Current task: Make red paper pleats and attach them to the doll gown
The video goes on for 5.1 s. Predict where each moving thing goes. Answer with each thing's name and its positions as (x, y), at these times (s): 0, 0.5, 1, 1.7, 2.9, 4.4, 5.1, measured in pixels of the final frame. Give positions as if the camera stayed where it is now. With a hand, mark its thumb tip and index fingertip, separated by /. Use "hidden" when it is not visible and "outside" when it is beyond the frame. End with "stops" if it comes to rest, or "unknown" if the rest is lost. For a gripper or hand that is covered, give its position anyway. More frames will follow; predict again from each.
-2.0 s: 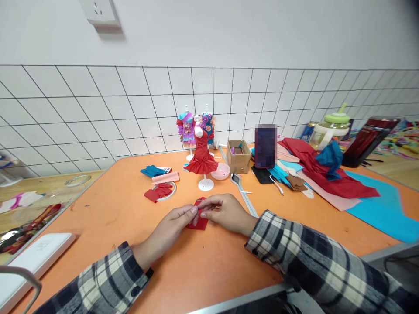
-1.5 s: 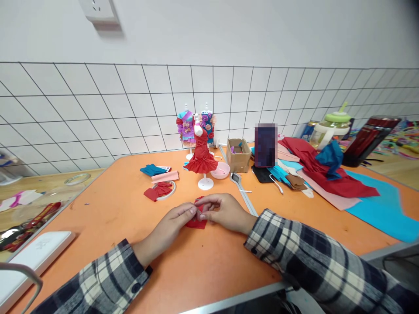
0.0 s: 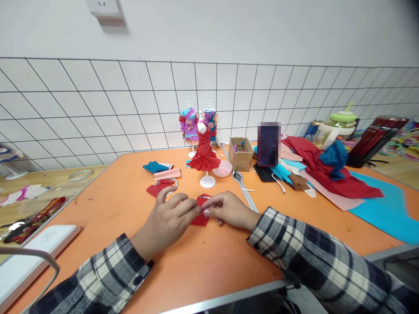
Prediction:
red paper piece (pleat): (201, 212) (203, 210) (203, 210) (203, 210) (196, 203) (198, 202) (199, 204)
left hand: (192, 210)/(201, 212) (198, 210)/(202, 199) (200, 212)/(205, 207) (196, 224)/(201, 225) (196, 219)/(196, 223) (198, 215)/(201, 217) (198, 215)/(200, 218)
right hand: (202, 213)/(200, 209) (238, 179)/(233, 177) (246, 186)/(241, 187) (247, 182)/(242, 180) (208, 216)/(206, 218) (205, 215)/(205, 215) (205, 214)/(206, 214)

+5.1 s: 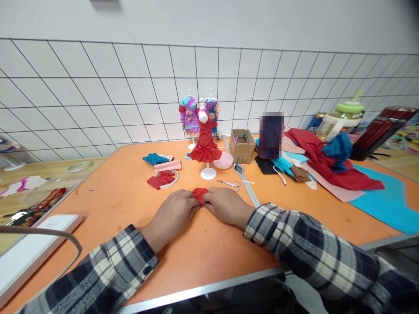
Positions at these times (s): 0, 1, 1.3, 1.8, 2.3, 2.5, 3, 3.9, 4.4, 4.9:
red paper piece (pleat): (200, 195) (201, 201) (201, 201) (202, 202) (203, 204) (204, 205) (199, 205) (193, 206) (194, 206) (200, 195)
left hand: (199, 206)/(200, 209) (198, 205)/(201, 208) (198, 204)/(201, 207) (199, 204)/(199, 208) (198, 204)/(202, 206) (197, 204)/(203, 207) (205, 207)/(206, 198) (198, 204)/(202, 207) (198, 205)/(202, 210) (202, 196)/(201, 199)
right hand: (206, 204)/(206, 205) (207, 204)/(206, 204) (207, 204)/(207, 204) (208, 204)/(207, 204) (208, 204)/(207, 203) (210, 204)/(208, 205) (209, 202)/(210, 201) (248, 173)/(243, 172) (248, 176)/(247, 178) (207, 199)/(207, 200)

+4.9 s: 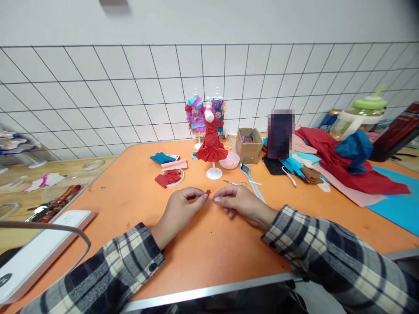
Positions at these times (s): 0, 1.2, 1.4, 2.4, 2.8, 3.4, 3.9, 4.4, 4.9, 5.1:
red paper piece (pleat): (206, 194) (209, 195) (209, 195) (215, 211) (214, 213) (198, 202) (207, 207) (209, 203) (206, 206) (208, 208)
left hand: (208, 196)/(207, 199) (205, 195)/(209, 198) (204, 195)/(207, 199) (201, 207)/(214, 212) (205, 213)/(213, 219) (205, 197)/(204, 203) (212, 203)/(210, 210) (209, 201)/(208, 209) (210, 197)/(211, 204) (211, 197)/(213, 208)
right hand: (213, 199)/(213, 201) (210, 203)/(210, 199) (212, 205)/(212, 202) (215, 210)/(213, 211) (219, 209)/(216, 213) (217, 205)/(209, 202) (212, 204)/(209, 201) (214, 201)/(212, 201) (216, 198)/(214, 199) (218, 193)/(215, 189)

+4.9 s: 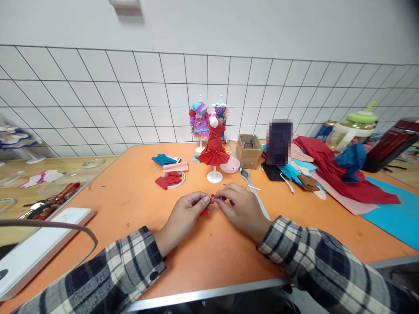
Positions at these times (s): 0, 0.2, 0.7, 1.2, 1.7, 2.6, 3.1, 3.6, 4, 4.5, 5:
red paper piece (pleat): (208, 208) (209, 209) (207, 215) (207, 215) (209, 210) (213, 211) (210, 206) (215, 205) (214, 204) (218, 196) (222, 152)
left hand: (211, 199)/(211, 206) (212, 199)/(214, 210) (216, 203)/(213, 217) (214, 206)/(211, 213) (213, 205)/(212, 206) (212, 201)/(212, 206) (218, 213)/(207, 214) (214, 205)/(212, 205) (212, 201)/(210, 204) (203, 193)/(202, 194) (218, 142)/(206, 137)
right hand: (218, 200)/(215, 201) (219, 196)/(216, 191) (214, 206)/(213, 205) (219, 199)/(211, 192) (214, 199)/(215, 200) (215, 202)/(211, 198) (217, 197)/(215, 193) (214, 200)/(216, 199) (216, 198)/(215, 196) (222, 189)/(221, 188) (225, 147)/(223, 148)

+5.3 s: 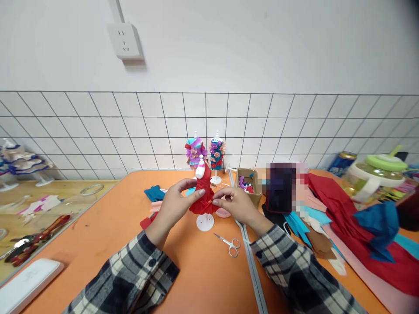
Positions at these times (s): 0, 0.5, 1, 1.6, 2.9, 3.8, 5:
left hand: (204, 191)/(199, 183) (204, 190)/(195, 187) (204, 190)/(191, 190) (204, 190)/(190, 191) (204, 188)/(192, 189) (204, 187)/(196, 182) (151, 218)/(152, 212)
right hand: (212, 202)/(212, 201) (211, 201)/(213, 200) (211, 201)/(211, 200) (209, 202)/(211, 203) (211, 207)/(211, 204) (220, 202)/(217, 201) (270, 218)/(268, 221)

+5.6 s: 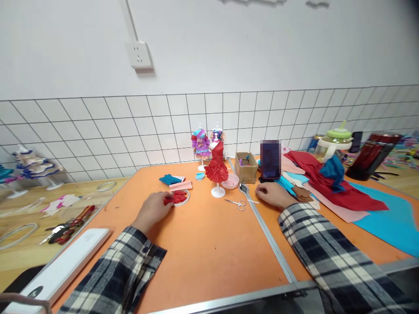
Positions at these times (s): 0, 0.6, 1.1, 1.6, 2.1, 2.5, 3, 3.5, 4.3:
red paper piece (flat rectangle): (168, 201) (170, 199) (167, 205) (196, 219) (211, 225) (202, 222) (207, 223) (208, 235) (208, 231)
left hand: (173, 203)/(173, 200) (168, 191)/(167, 192) (162, 198)/(159, 194) (202, 208)/(200, 199) (210, 208)/(207, 200) (197, 209)/(195, 194) (205, 211)/(210, 212) (212, 213)/(210, 212) (202, 200)/(208, 201)
right hand: (257, 192)/(259, 197) (255, 191)/(253, 194) (252, 192)/(250, 195) (223, 217)/(215, 211) (212, 218)/(214, 196) (253, 197)/(256, 201) (258, 202)/(259, 204) (257, 202)/(259, 205) (254, 198)/(254, 200)

